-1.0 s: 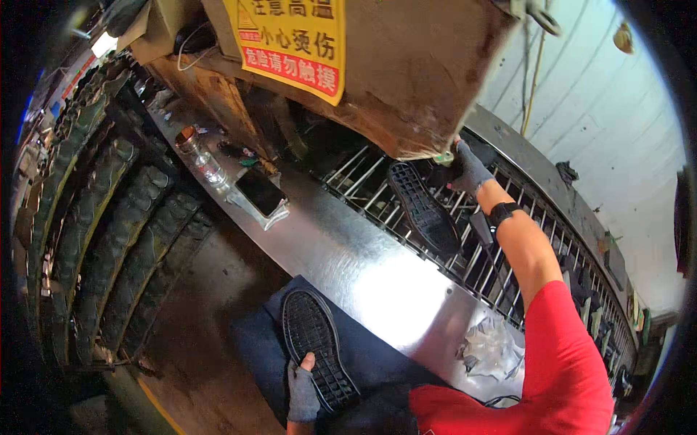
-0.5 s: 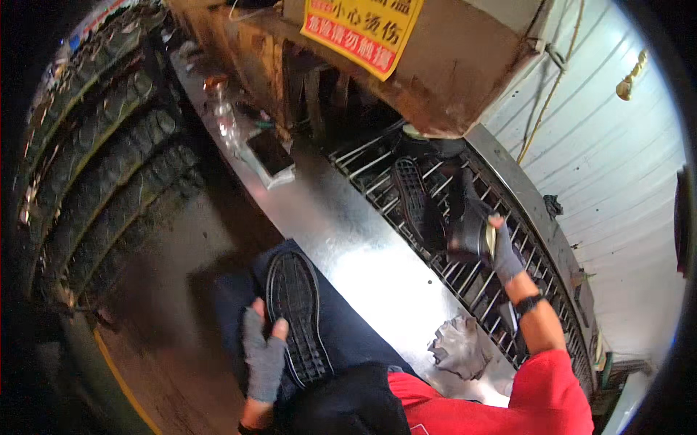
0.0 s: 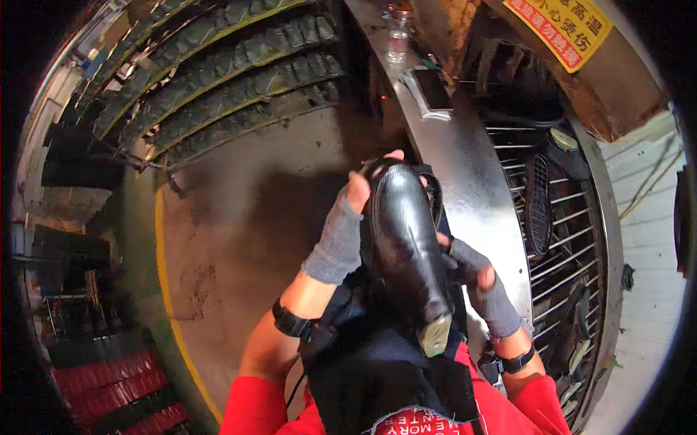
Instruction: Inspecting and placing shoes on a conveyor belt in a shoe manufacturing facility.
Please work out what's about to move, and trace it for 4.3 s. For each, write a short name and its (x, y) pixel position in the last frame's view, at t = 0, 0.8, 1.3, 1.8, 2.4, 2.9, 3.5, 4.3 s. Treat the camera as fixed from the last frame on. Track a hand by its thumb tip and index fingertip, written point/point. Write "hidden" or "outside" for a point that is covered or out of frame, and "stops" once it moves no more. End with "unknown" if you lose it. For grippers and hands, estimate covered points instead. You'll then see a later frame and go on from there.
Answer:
black rubber shoe sole: (431, 204) (386, 233) (362, 194) (374, 159) (362, 177) (344, 223) (462, 216) (402, 231)
black leather shoe upper on last: (407, 250) (470, 228) (434, 234) (407, 242) (370, 242) (341, 281) (446, 288) (449, 255)
left hand: (353, 170)/(402, 149) (368, 166)/(390, 164) (327, 143)/(358, 123) (341, 133)/(392, 129) (347, 265)/(328, 148) (281, 263)/(317, 199) (450, 279)/(440, 187) (422, 278)/(382, 216)
right hand: (461, 281)/(435, 233) (515, 218)/(461, 221) (480, 217)/(419, 224) (444, 229)/(401, 240) (401, 253)/(382, 256) (387, 276)/(380, 232) (446, 253)/(436, 201) (491, 252)/(465, 244)

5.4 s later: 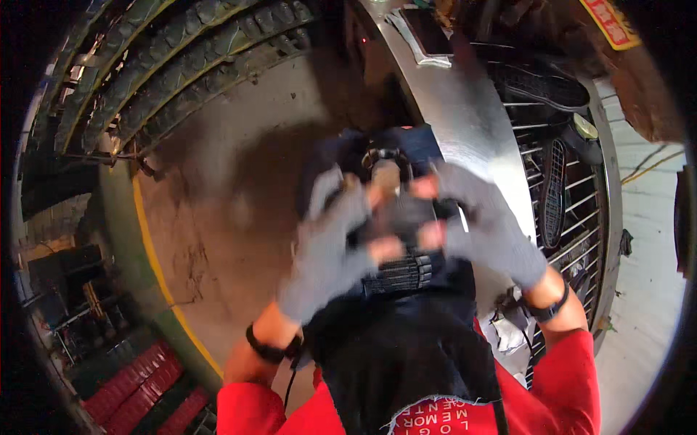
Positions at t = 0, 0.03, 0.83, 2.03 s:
black rubber shoe sole: (399, 272) (411, 272) (390, 174) (565, 273)
black leather shoe upper on last: (394, 212) (393, 223) (384, 142) (575, 286)
left hand: (393, 243)/(379, 183) (393, 282)/(388, 223) (388, 192)/(368, 143) (316, 235)/(317, 222)
right hand: (419, 232)/(420, 200) (430, 271)/(429, 231) (407, 184)/(400, 140) (571, 286)/(590, 282)

